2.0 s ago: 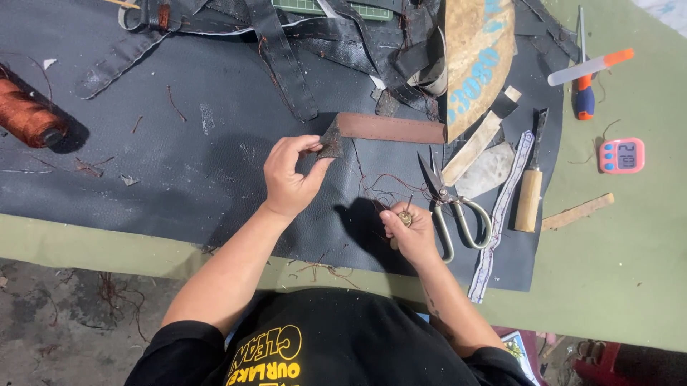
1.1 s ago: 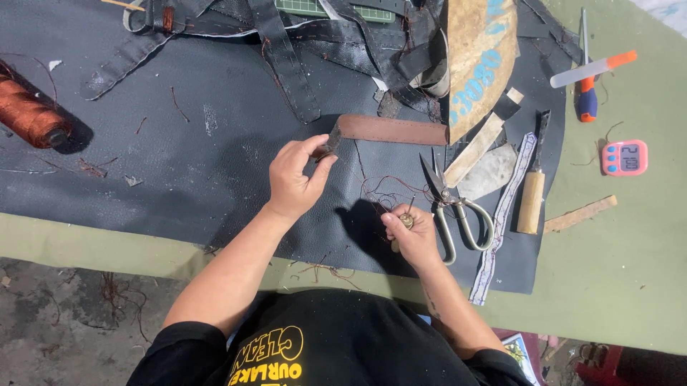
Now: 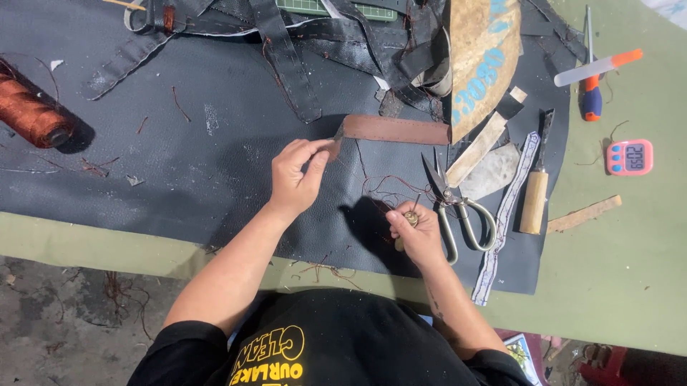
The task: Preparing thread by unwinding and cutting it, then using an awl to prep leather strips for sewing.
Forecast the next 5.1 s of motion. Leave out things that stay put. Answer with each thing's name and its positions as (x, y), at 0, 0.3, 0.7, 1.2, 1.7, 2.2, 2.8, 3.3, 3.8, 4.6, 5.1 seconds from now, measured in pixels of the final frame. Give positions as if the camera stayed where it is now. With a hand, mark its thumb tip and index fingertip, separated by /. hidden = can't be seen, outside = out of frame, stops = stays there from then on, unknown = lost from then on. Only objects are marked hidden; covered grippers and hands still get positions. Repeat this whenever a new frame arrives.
brown leather strip with gray backing: (370, 128) (368, 127) (368, 128) (362, 128) (365, 135) (372, 138) (383, 139) (375, 140) (155, 106) (343, 169) (338, 164)
wooden-handled awl: (410, 220) (457, 215) (596, 233) (642, 274) (598, 232) (421, 204) (392, 211) (454, 192) (550, 223) (410, 238) (432, 216)
long reddish-brown thread: (391, 191) (407, 185) (528, 211) (503, 204) (413, 187) (356, 175) (413, 188) (418, 188) (382, 181) (412, 193) (412, 193)
left hand: (326, 149)/(333, 144) (298, 133)/(308, 137) (290, 132)/(299, 129) (282, 129)/(289, 120) (284, 130)/(294, 130) (296, 134)/(306, 136) (338, 161)/(345, 171) (318, 146)/(320, 157) (45, 136)/(64, 128) (366, 202)/(375, 197) (396, 224)/(397, 205)
right hand: (389, 212)/(394, 223) (433, 206)/(438, 211) (575, 216)/(573, 226) (662, 245)/(636, 273) (582, 209)/(598, 197) (394, 200)/(400, 185) (365, 216)/(368, 196) (427, 182)/(440, 158) (522, 208)/(555, 187) (381, 229)/(388, 207) (404, 208)/(409, 200)

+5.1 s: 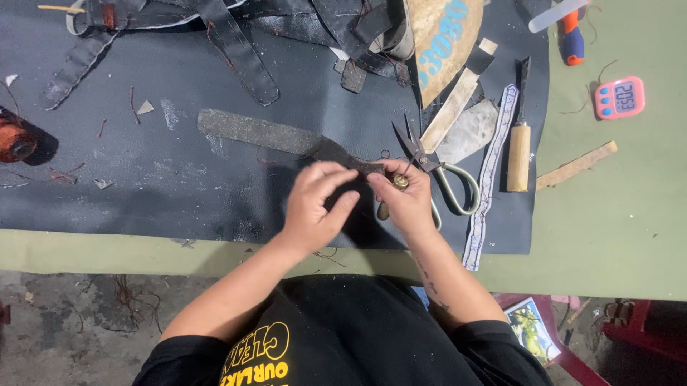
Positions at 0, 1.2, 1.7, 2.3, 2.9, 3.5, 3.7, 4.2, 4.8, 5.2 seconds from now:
brown leather strip with gray backing: (292, 139) (268, 136) (265, 136) (266, 137) (269, 142) stops
wooden-handled awl: (399, 182) (360, 197) (362, 197) (361, 198) (363, 195) (363, 188) (362, 187) (363, 190) (368, 208) (364, 196)
left hand: (356, 193)/(356, 173) (335, 157)/(340, 162) (339, 166)/(340, 170) (338, 164)/(339, 170) (333, 162)/(332, 166) (340, 165)/(338, 160) (341, 165)/(339, 160) (335, 160)/(340, 160) (338, 163)/(344, 169) (338, 168)/(343, 172)
right hand: (370, 177)/(374, 168) (359, 204)/(355, 184) (360, 202)/(357, 184) (358, 202)/(353, 181) (360, 198)/(352, 175) (361, 193)/(355, 169) (361, 194)/(355, 171) (360, 194)/(367, 157) (369, 199)/(355, 173) (361, 202)/(357, 175)

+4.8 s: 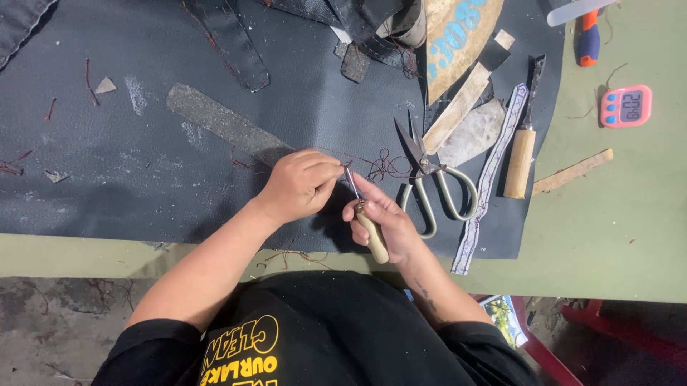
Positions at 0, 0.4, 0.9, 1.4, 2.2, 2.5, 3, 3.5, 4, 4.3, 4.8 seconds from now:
brown leather strip with gray backing: (260, 145) (259, 145) (261, 146) (267, 150) (260, 165) (259, 165) (258, 164) (257, 162) (257, 176) (264, 182) (262, 181)
wooden-handled awl: (365, 217) (361, 203) (358, 197) (359, 198) (362, 209) (362, 205) (361, 202) (360, 201) (367, 200) (369, 208) (371, 208)
left hand: (336, 169)/(342, 177) (335, 173)/(341, 178) (341, 167)/(350, 151) (339, 166)/(354, 155) (351, 172)/(350, 165) (356, 170)/(349, 167) (350, 174)/(346, 175) (350, 178)/(349, 178) (358, 188)/(350, 160) (366, 186)/(364, 163) (355, 183)/(364, 178)
right hand: (367, 207)/(352, 176) (358, 208)/(354, 180) (350, 203)/(353, 174) (349, 203)/(353, 175) (351, 209)/(353, 185) (351, 209)/(352, 183) (351, 206)/(351, 178) (353, 205)/(353, 178) (364, 201)/(364, 174) (366, 207)/(365, 181) (363, 209)/(368, 170)

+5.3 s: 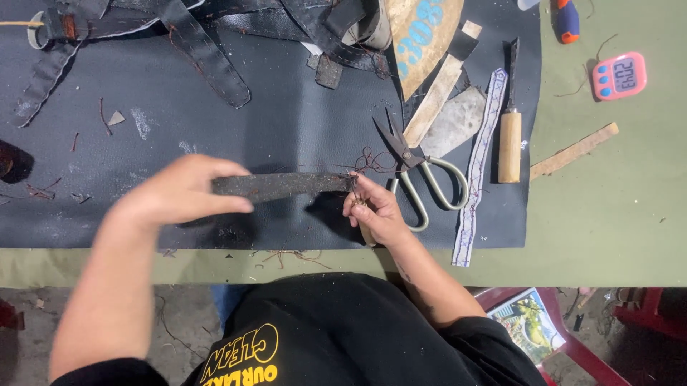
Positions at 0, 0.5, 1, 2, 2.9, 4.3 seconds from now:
brown leather strip with gray backing: (258, 187) (246, 176) (276, 162) (246, 168) (228, 184) (342, 127)
wooden-handled awl: (362, 206) (358, 210) (378, 202) (350, 215) (346, 206) (411, 228)
long reddish-brown thread: (367, 162) hidden hidden (86, 170) (86, 170) (197, 180)
right hand: (354, 208)/(354, 174) (349, 212)/(349, 181) (377, 195)/(385, 166) (341, 207)/(349, 162) (335, 212)/(345, 166) (410, 211)/(396, 195)

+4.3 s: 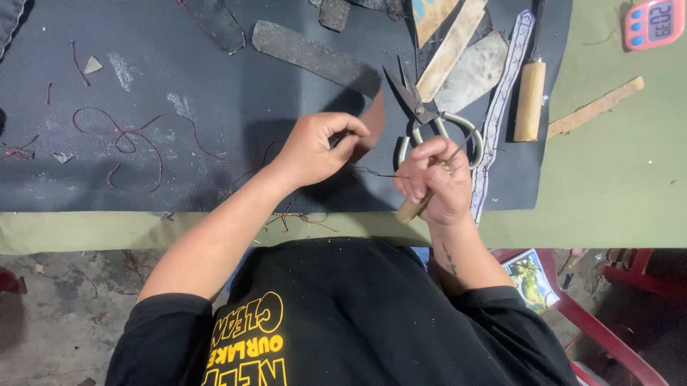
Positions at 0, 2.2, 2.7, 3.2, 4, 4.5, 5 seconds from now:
wooden-handled awl: (429, 188) (475, 153) (403, 142) (428, 144) (528, 135) (524, 131) (405, 151)
long reddish-brown thread: (193, 134) (252, 120) (238, 115) (242, 114) (278, 106) (263, 106) (257, 109)
left hand: (355, 137)/(369, 137) (33, 95)/(17, 68) (358, 177)/(364, 161) (361, 177)/(366, 133) (24, 97)/(34, 100) (81, 103)/(71, 90) (373, 194)/(363, 154)
right hand: (428, 170)/(414, 152) (458, 117)/(455, 122) (375, 132)/(377, 133) (397, 137)/(399, 132) (521, 110)/(519, 111) (503, 113)/(505, 106) (373, 152)/(374, 135)

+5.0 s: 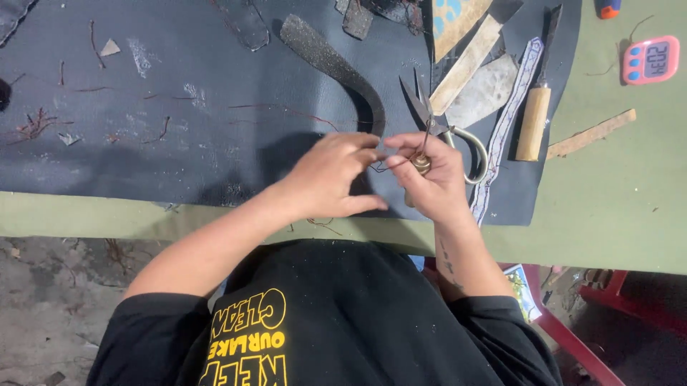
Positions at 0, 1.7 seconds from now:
long reddish-brown thread: (279, 108) (286, 129)
right hand: (388, 160)/(390, 144) (412, 155)/(408, 144)

